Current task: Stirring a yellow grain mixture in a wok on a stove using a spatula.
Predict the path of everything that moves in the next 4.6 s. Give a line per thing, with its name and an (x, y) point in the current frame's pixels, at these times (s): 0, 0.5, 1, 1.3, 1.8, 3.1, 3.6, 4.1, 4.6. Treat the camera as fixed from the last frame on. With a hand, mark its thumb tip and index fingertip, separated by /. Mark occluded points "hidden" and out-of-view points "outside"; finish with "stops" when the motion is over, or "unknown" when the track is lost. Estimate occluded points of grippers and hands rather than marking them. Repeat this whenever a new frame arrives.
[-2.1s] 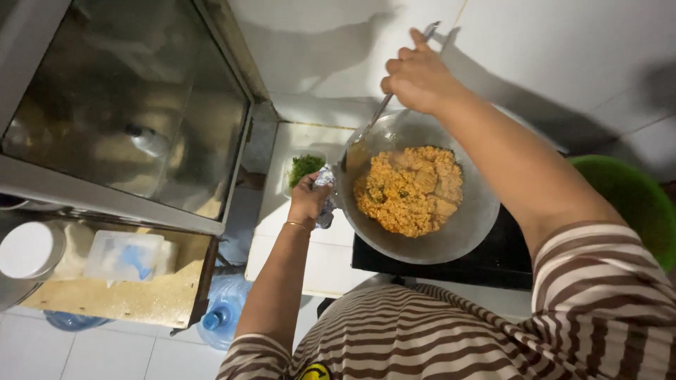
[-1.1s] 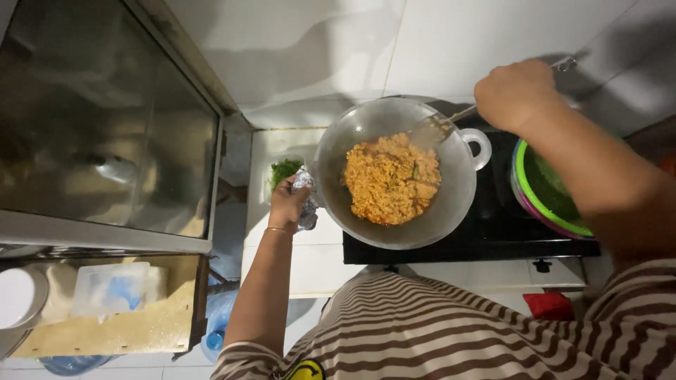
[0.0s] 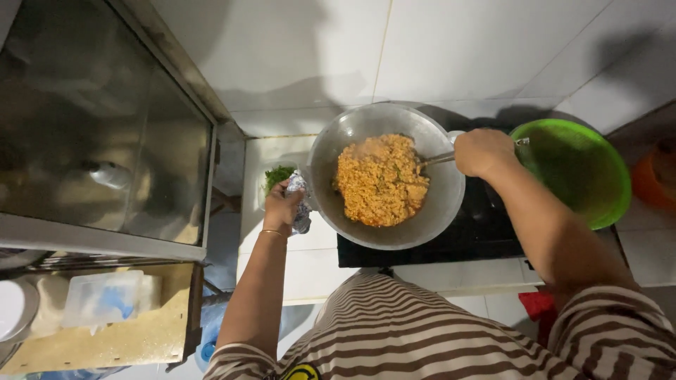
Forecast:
long metal slotted spatula: (441, 157) (446, 164) (446, 164) (432, 168) (425, 165) (447, 169) (420, 178) (431, 179) (472, 173)
right hand: (468, 153)/(469, 162) (470, 160)/(474, 168) (472, 165)/(474, 172) (456, 168)/(458, 178) (447, 162)/(446, 171) (466, 168)/(472, 166) (440, 180)/(438, 183) (464, 187)/(459, 186) (514, 165)/(508, 178)

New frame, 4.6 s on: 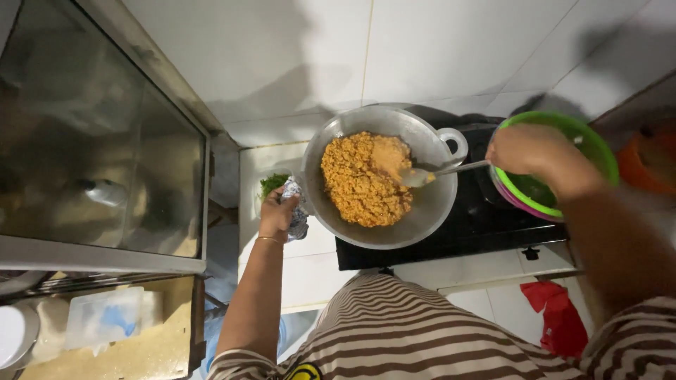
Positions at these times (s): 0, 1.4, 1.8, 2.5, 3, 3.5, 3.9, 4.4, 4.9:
long metal slotted spatula: (461, 168) (432, 179) (465, 180) (396, 187) (416, 185) (432, 187) (433, 193) (428, 192) (427, 192)
right hand: (500, 157)/(496, 170) (466, 189)/(464, 187) (494, 166)/(505, 179) (416, 191)/(414, 192) (450, 199)/(450, 198) (466, 212)/(461, 211) (464, 214)/(459, 213) (458, 215)/(455, 213) (457, 217)/(455, 212)

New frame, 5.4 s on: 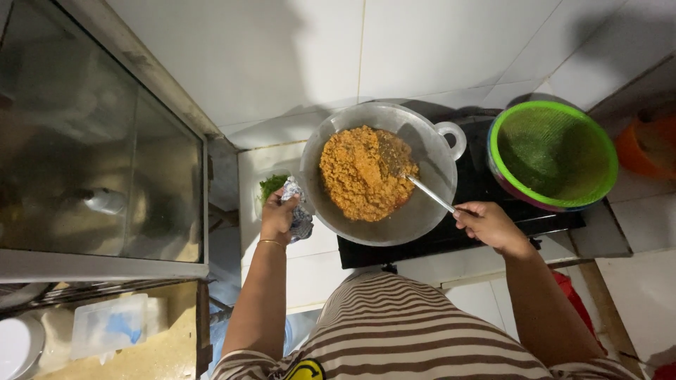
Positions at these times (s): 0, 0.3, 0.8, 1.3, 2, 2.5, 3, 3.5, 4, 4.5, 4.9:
long metal slotted spatula: (428, 191) (427, 191) (426, 190) (425, 190) (424, 193) (425, 193) (429, 193) (461, 193) (392, 193) (425, 184) (444, 205)
right hand: (458, 214)/(455, 209) (457, 214)/(454, 209) (456, 214)/(453, 208) (455, 214)/(452, 208) (455, 215)/(452, 209) (456, 215)/(452, 210) (459, 211)/(456, 205) (499, 176)/(505, 190) (412, 201)/(410, 201) (455, 200)/(453, 198) (475, 202)/(472, 204)

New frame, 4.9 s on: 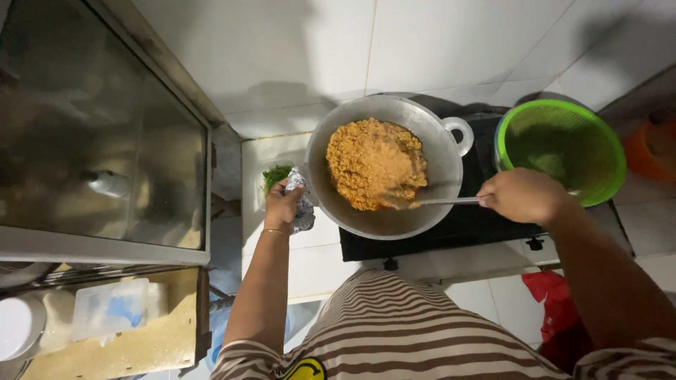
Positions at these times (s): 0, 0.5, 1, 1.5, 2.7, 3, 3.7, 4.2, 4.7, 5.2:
long metal slotted spatula: (449, 201) (389, 188) (424, 177) (474, 165) (442, 166) (474, 154) (417, 98) (407, 117) (434, 86) (362, 99)
right hand: (481, 198)/(478, 201) (405, 201)/(413, 211) (453, 197)/(450, 195) (505, 159)/(518, 180) (471, 174)/(474, 177) (504, 165)/(503, 159) (440, 87)/(437, 91) (428, 101)/(425, 106) (464, 75)/(458, 77) (374, 76)/(373, 83)

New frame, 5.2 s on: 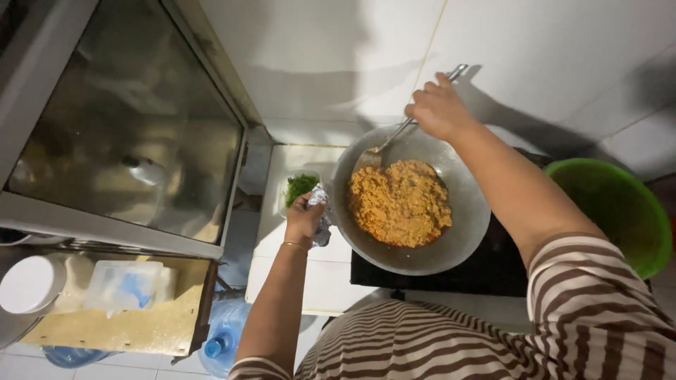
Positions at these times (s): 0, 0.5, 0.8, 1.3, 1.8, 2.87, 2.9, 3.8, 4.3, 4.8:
long metal slotted spatula: (399, 130) (455, 155) (497, 152) (474, 202) (451, 204) (503, 189) (504, 192) (437, 212) (454, 211) (468, 206)
right hand: (415, 110)/(413, 116) (476, 137)/(474, 140) (543, 148)/(529, 154) (502, 195)/(505, 202) (472, 213)/(470, 209) (547, 194)/(536, 209) (551, 196)/(540, 213) (452, 223)/(449, 220) (480, 230)/(477, 228) (490, 226)/(487, 224)

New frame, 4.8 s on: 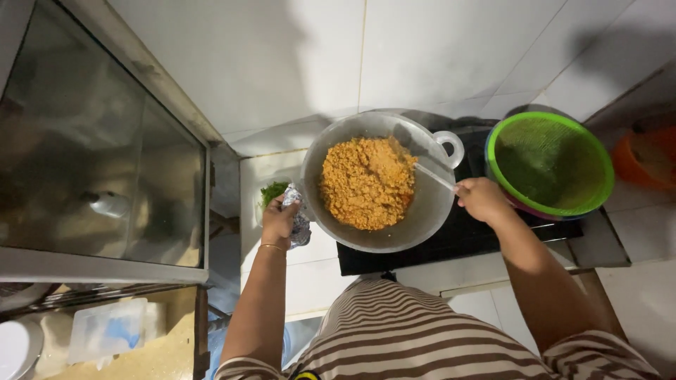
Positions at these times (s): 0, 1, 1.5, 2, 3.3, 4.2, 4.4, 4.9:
long metal slotted spatula: (433, 175) (452, 183) (402, 189) (406, 189) (392, 198) (436, 189) (452, 199) (387, 202)
right hand: (456, 189)/(453, 188) (468, 171)/(480, 180) (417, 195)/(420, 202) (429, 199)/(427, 199) (410, 201)/(415, 212) (472, 192)/(470, 194) (480, 194)/(476, 199) (401, 208)/(413, 220)

